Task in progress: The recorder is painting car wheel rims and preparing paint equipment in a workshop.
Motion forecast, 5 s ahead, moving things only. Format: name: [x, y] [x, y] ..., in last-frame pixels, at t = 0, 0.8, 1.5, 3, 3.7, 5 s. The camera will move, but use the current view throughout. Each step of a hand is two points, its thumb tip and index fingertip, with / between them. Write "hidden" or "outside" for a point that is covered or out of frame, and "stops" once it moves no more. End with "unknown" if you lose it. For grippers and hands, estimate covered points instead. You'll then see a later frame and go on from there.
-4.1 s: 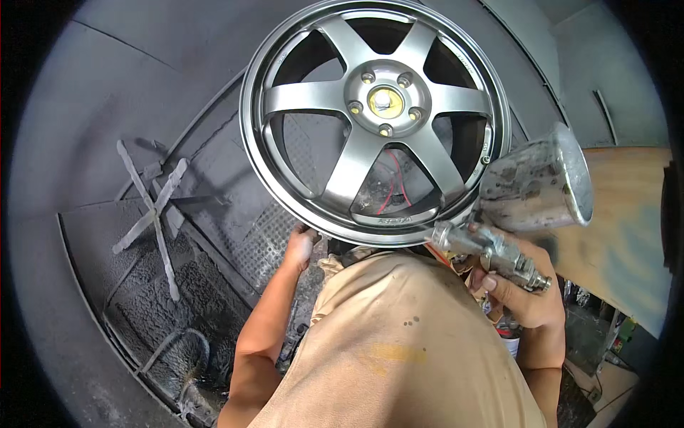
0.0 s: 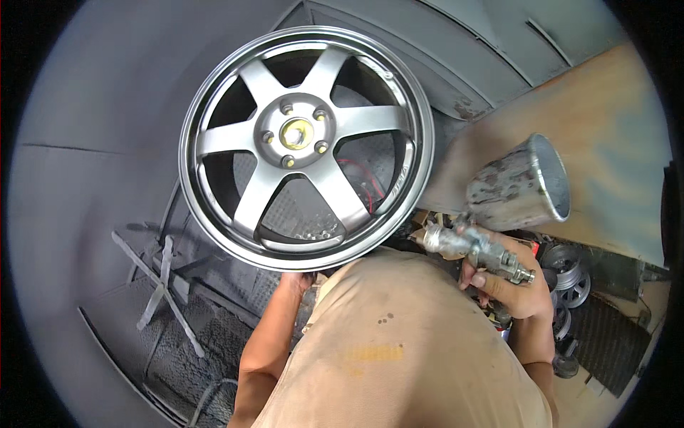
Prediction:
silver six-spoke wheel rim: [303, 143] [303, 147] [286, 155] stops
spray gun with large metal cup: [498, 219] [445, 234] [484, 230] outside [312, 408] [337, 387]
red air hose: [366, 187] [366, 187] [366, 187] [366, 187] [360, 396] [394, 368]
left hand: [301, 241]/[311, 239] [289, 246]/[298, 241] [366, 301]/[363, 295] [400, 387]/[399, 385] [374, 406]/[365, 402] [407, 379]/[407, 376]
right hand: [473, 283]/[464, 234] [436, 301]/[415, 260] [478, 272]/[458, 246] outside [291, 373]/[293, 376] [348, 368]/[343, 365]

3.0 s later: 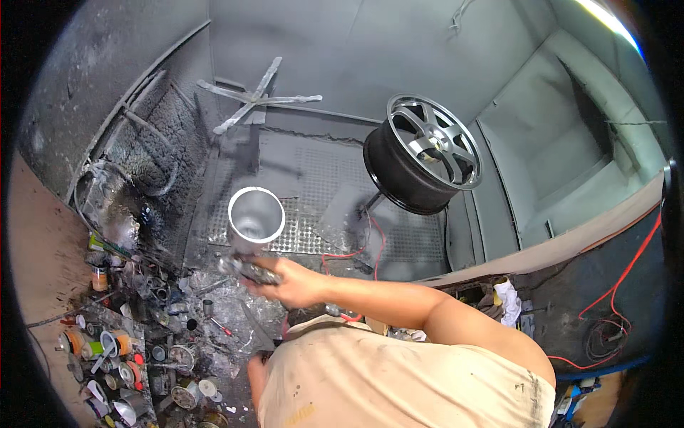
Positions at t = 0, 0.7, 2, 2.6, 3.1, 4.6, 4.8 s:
spray gun with large metal cup: [253, 241] [255, 219] [207, 298] [210, 348] [216, 342] [198, 351] [198, 351]
red air hose: [340, 257] [270, 285] [264, 350] [251, 309] [252, 306] [281, 361] [277, 354]
left hand: [267, 355]/[263, 355] [257, 313]/[248, 307] [251, 379]/[251, 380] [268, 379]/[265, 378] [261, 385]/[257, 383] stops
right hand: [254, 291]/[241, 264] [256, 208]/[252, 212] [224, 309]/[224, 302] [226, 359]/[219, 353] [228, 353]/[229, 350] [221, 329]/[218, 320] [231, 328]/[227, 316]

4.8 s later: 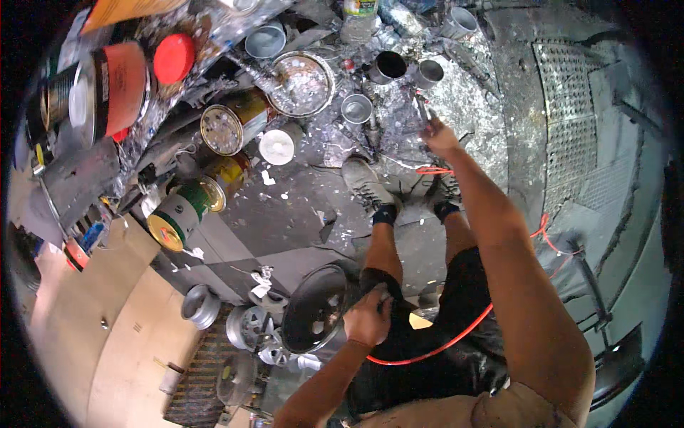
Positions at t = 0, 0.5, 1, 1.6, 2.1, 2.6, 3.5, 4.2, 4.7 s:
red air hose: [460, 336] [495, 259] [493, 248] [514, 275] [507, 310] [525, 292] [573, 282] [579, 296] [587, 286]
left hand: [388, 301]/[381, 286] [390, 292]/[381, 278] [349, 266]/[341, 239] [359, 224]/[350, 158] [321, 263]/[291, 213] [441, 295]/[440, 266] [581, 271]/[587, 263] [604, 283]/[606, 278] [589, 301]/[592, 288]
right hand: [418, 134]/[429, 113] [413, 254]/[414, 242] [554, 252]/[555, 231] [445, 318]/[446, 309] [434, 340]/[436, 329] [479, 354]/[483, 341] [511, 356]/[509, 348] [591, 403]/[587, 400] [598, 389]/[592, 390]

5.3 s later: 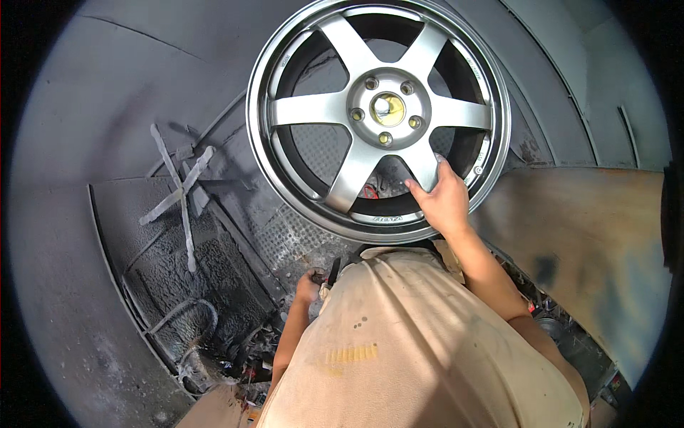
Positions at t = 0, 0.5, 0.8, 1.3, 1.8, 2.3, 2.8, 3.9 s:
silver six-spoke wheel rim: [382, 118] [385, 116] [380, 116] [382, 115] [389, 114] [389, 109] [393, 107] [391, 113]
red air hose: [370, 192] [371, 197] [371, 231] [370, 229] [354, 212] [352, 213] [356, 226] [352, 250]
left hand: [323, 284]/[325, 273] [328, 279]/[325, 270] [329, 276]/[326, 268] [330, 280]/[324, 272] [333, 284]/[327, 277] [326, 291]/[326, 289] [352, 319]/[351, 318] [357, 339]/[356, 337]
right hand: [411, 181]/[435, 157] [416, 178]/[440, 156] [414, 176]/[437, 159] [416, 173]/[438, 155] [424, 172]/[443, 148] [433, 149]/[455, 134] [459, 117]/[460, 107] [407, 164]/[419, 98]

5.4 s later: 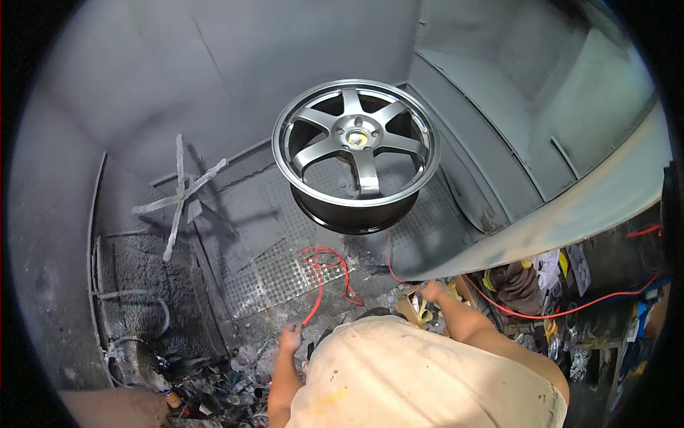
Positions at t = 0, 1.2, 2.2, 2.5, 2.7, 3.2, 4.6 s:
red air hose: [323, 270] [309, 313] [316, 319] [319, 312] [320, 300] [335, 277] [321, 248]
left hand: [301, 325]/[300, 326] [324, 403]/[319, 398] [329, 401]/[322, 396] [342, 407]/[333, 398] [339, 388]/[332, 382] [328, 336]/[328, 329] [294, 278]/[286, 277]
right hand: [414, 291]/[421, 288] [395, 354]/[396, 351] [382, 359]/[384, 348] [390, 339]/[390, 331] [400, 325]/[400, 317] [424, 310]/[429, 303] [396, 321]/[399, 322]

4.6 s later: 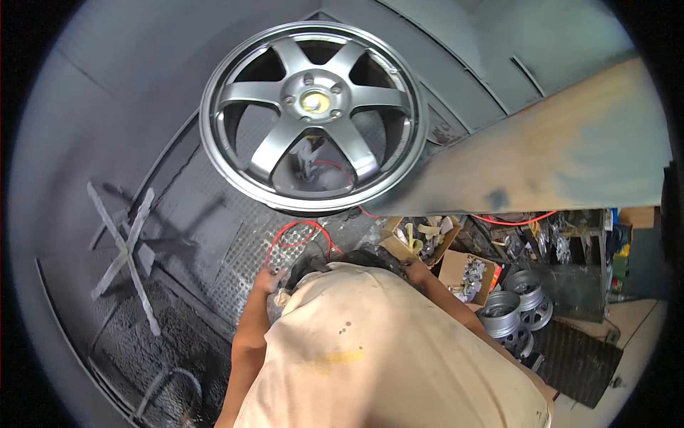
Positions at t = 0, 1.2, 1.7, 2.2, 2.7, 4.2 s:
left hand: [287, 271]/[275, 271] [289, 283]/[276, 280] [290, 282]/[277, 279] [292, 284]/[279, 280] [295, 281]/[282, 276] [291, 287]/[279, 287]
right hand: [401, 267]/[403, 265] [387, 260]/[391, 259] [390, 259]/[394, 255] [390, 261]/[393, 260] [378, 187]/[408, 122] [445, 127]/[456, 96]

